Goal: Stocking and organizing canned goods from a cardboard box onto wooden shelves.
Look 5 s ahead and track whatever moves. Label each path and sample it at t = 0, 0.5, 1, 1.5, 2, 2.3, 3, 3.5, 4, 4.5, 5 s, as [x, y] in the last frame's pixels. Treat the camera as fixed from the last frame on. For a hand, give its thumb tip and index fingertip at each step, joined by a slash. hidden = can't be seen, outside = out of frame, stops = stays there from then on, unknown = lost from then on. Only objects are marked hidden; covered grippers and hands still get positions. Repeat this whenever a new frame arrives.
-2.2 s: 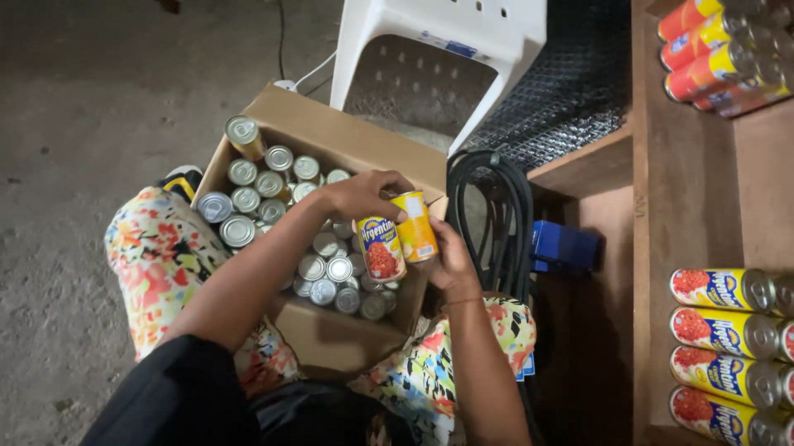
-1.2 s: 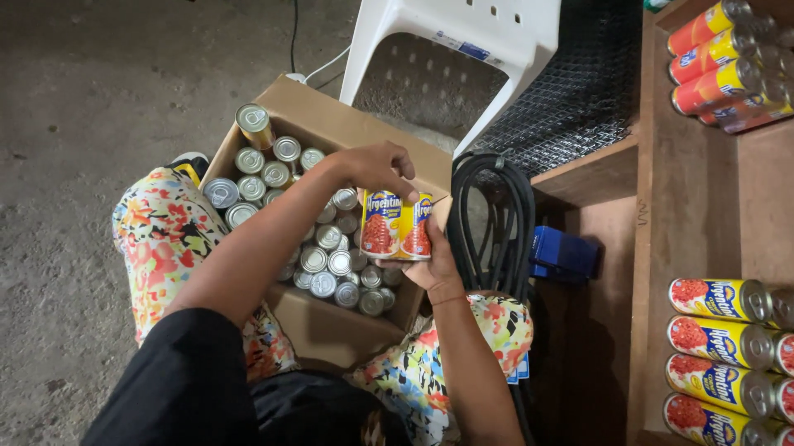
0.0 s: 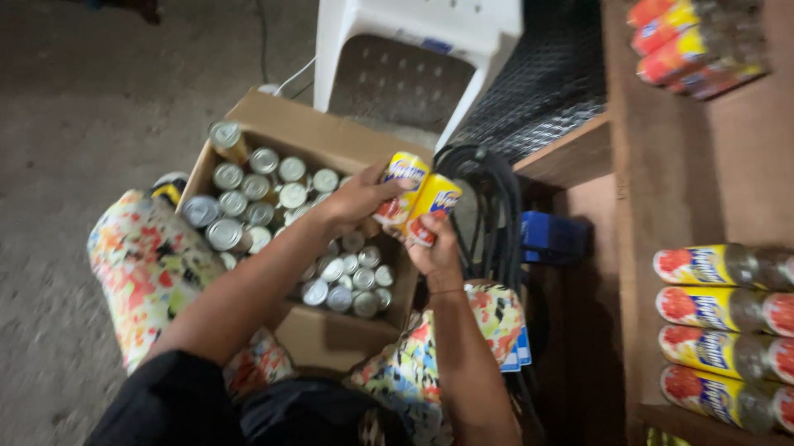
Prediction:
yellow Argentina corned beef can: [399, 190] [344, 191] [353, 277] [368, 302] [379, 299] [366, 287] stops
yellow Argentina corned beef can: [432, 209] [406, 218] [378, 261] [391, 287] stops
small yellow meat loaf can: hidden [369, 220] [369, 220] [369, 220] [369, 220] [369, 220] hidden hidden [386, 232] [382, 220] [372, 212]
left hand: [404, 184]/[407, 167] [354, 205]/[345, 159] [357, 295]/[354, 262] [373, 288]/[374, 274] [375, 287]/[376, 270] [383, 265]/[384, 249] [387, 239]/[380, 228] [397, 242]/[393, 244] [391, 242]/[387, 234] [375, 195]/[369, 220] [355, 185]/[357, 215]
right hand: [425, 218]/[413, 193] [392, 232]/[400, 206] [378, 269]/[379, 247] [399, 284]/[398, 266] [392, 272]/[394, 255] [422, 232]/[434, 192] [428, 218]/[443, 187] [432, 213]/[449, 181] [434, 209]/[451, 177] [409, 215]/[424, 191] [392, 217]/[391, 204]

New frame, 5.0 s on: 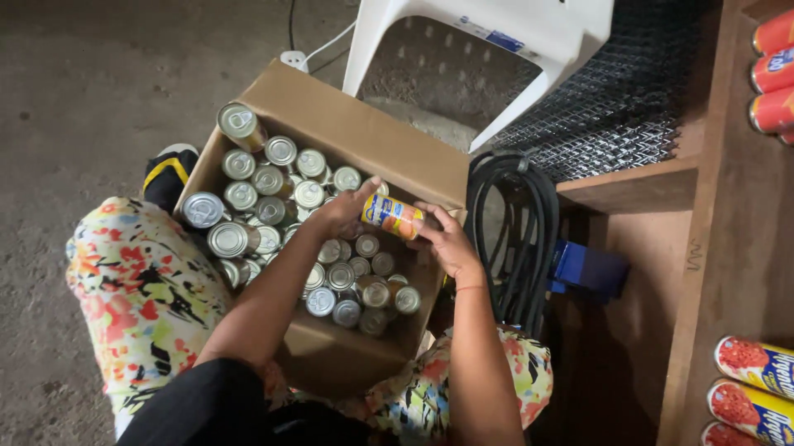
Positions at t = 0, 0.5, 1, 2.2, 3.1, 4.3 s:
small yellow meat loaf can: [393, 217] [403, 224] [419, 229] [409, 228] [368, 290] [368, 284]
yellow Argentina corned beef can: hidden hidden [312, 191] [353, 232] [340, 287] [328, 286]
left hand: [377, 181]/[375, 213] [362, 193]/[372, 191] [328, 210]/[328, 201] [340, 192]/[365, 209] [351, 273]/[353, 285] [334, 305]/[328, 266]
right hand: [414, 223]/[413, 206] [393, 236]/[395, 215] [405, 236]/[417, 216] [439, 209]/[402, 210] [357, 286]/[363, 276] [359, 300]/[366, 277]

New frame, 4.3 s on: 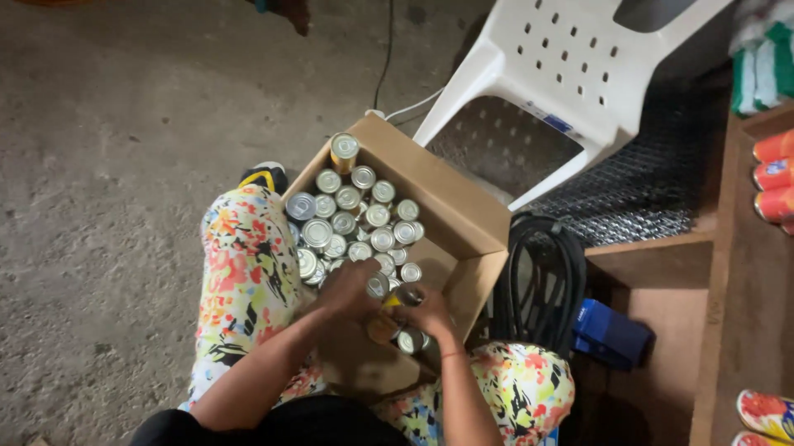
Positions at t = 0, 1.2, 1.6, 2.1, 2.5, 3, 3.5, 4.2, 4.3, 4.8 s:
small yellow meat loaf can: [403, 299] [440, 280] [464, 277] [458, 265] [455, 260] [456, 276] [442, 261] [443, 252] [447, 248] [452, 248]
yellow Argentina corned beef can: [376, 286] [345, 248] [356, 246] [388, 239] [390, 235] [377, 248] [386, 258] [425, 251] [430, 250] [436, 240]
left hand: [378, 304]/[379, 269] [356, 222]/[354, 217] [371, 255]/[357, 224] [370, 236]/[375, 222] [368, 232]/[377, 223] [375, 250]/[364, 224] [390, 265]/[378, 238] [422, 253]/[426, 241] [428, 250]/[430, 241] [431, 257]/[432, 234]
right hand: [393, 311]/[402, 293] [464, 268]/[466, 265] [464, 272]/[489, 269] [482, 272]/[480, 268] [485, 268]/[478, 265] [453, 274]/[478, 272] [439, 263]/[465, 255] [455, 244]/[458, 237] [455, 236]/[460, 229] [458, 239]/[461, 238]

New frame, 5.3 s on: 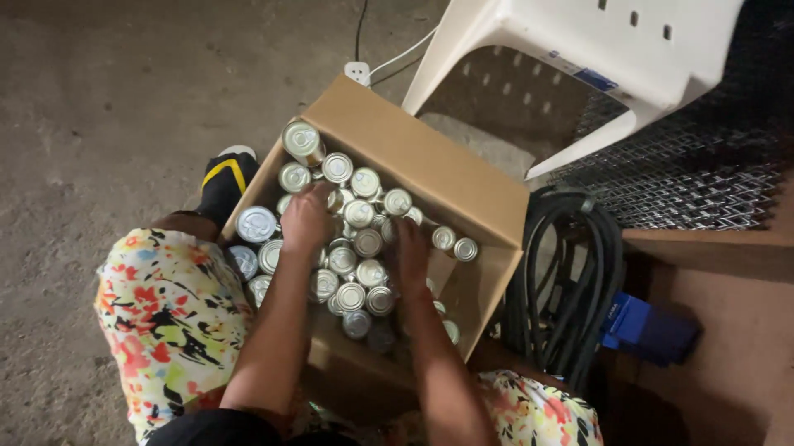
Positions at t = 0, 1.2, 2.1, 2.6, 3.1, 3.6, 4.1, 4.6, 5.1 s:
yellow Argentina corned beef can: [328, 198] [301, 331] [335, 361] [312, 344] [363, 332] [442, 250] [452, 229] [458, 257] [458, 257]
small yellow meat loaf can: [408, 221] [408, 287] [417, 308] [490, 320] [473, 316] [467, 260] [472, 246] [485, 270] [485, 270]
left hand: [330, 216]/[333, 190] [327, 219]/[347, 206] [360, 259]/[387, 273] [347, 253]/[353, 262] [380, 281]/[366, 255] [428, 264]/[427, 228] [442, 252]/[434, 220] [432, 259]/[426, 231] [320, 221]/[317, 208]
right hand: [387, 246]/[395, 218] [443, 271]/[440, 243] [441, 277]/[416, 278] [500, 294]/[496, 288] [455, 299]/[483, 292] [448, 260]/[476, 252] [446, 257]/[488, 251] [452, 263]/[481, 250] [451, 233]/[443, 222]

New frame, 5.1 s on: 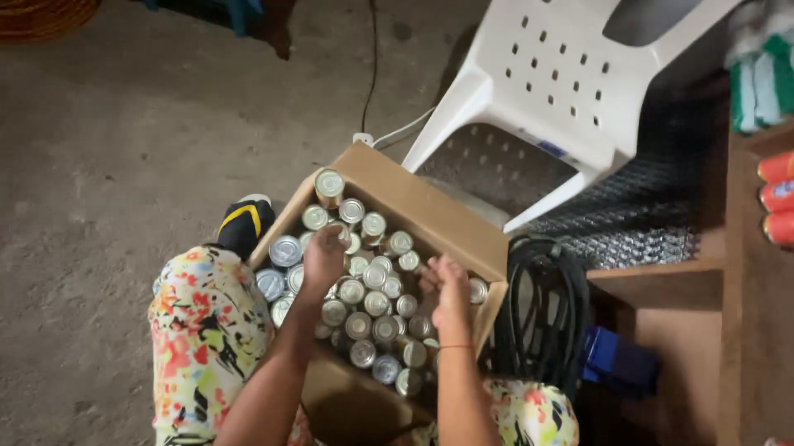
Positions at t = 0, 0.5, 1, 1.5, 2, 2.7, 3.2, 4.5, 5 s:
yellow Argentina corned beef can: [329, 188] [351, 201] [329, 184] [363, 218] [389, 258] [431, 300] [437, 315] hidden hidden
small yellow Argentina can: [399, 243] [416, 254] [418, 250] [433, 263] [452, 292] [454, 316] [454, 321] hidden hidden
left hand: [346, 248]/[346, 237] [367, 212]/[338, 179] [336, 186]/[314, 164] [343, 196]/[376, 200] [391, 235]/[404, 248] [435, 312]/[442, 286] [436, 318]/[444, 302] [404, 258]/[403, 240] [376, 260]/[384, 254]
right hand: [456, 265]/[449, 258] [401, 258]/[428, 244] [414, 255]/[436, 249] [462, 265]/[450, 251] [479, 283]/[455, 269] [443, 320]/[461, 304] [445, 317]/[455, 309] [408, 273]/[432, 269] [418, 283]/[431, 275]

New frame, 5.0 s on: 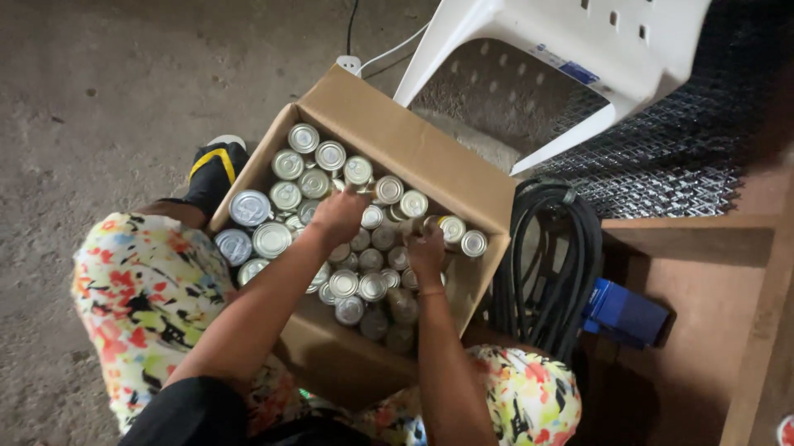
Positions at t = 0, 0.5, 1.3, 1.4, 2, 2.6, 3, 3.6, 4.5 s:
orange and blue labelled can: hidden [373, 278] [416, 258] [418, 257] [372, 179] [340, 157] [340, 157] [340, 157] hidden
yellow pull-tab can: hidden hidden [341, 227] [344, 224] [326, 138] [301, 133] stops
small yellow Argentina can: hidden hidden hidden hidden hidden hidden [345, 270] [386, 218] [390, 189]
silver-topped can: hidden hidden hidden hidden hidden hidden [318, 260] [308, 180] [350, 161]
left hand: [352, 214]/[361, 206] [340, 265]/[332, 243] [348, 244]/[343, 210] [347, 243]/[343, 210] [339, 158]/[312, 117] [325, 181]/[325, 158] [325, 266]/[323, 261] [316, 192]/[304, 163] [351, 172]/[361, 149]
right hand: [404, 234]/[418, 225] [373, 299]/[370, 271] [414, 264]/[436, 251] [410, 261]/[430, 250] [368, 190]/[399, 169] [355, 228]/[363, 204] [334, 280]/[345, 266] [386, 216]/[409, 209] [383, 199]/[405, 173]

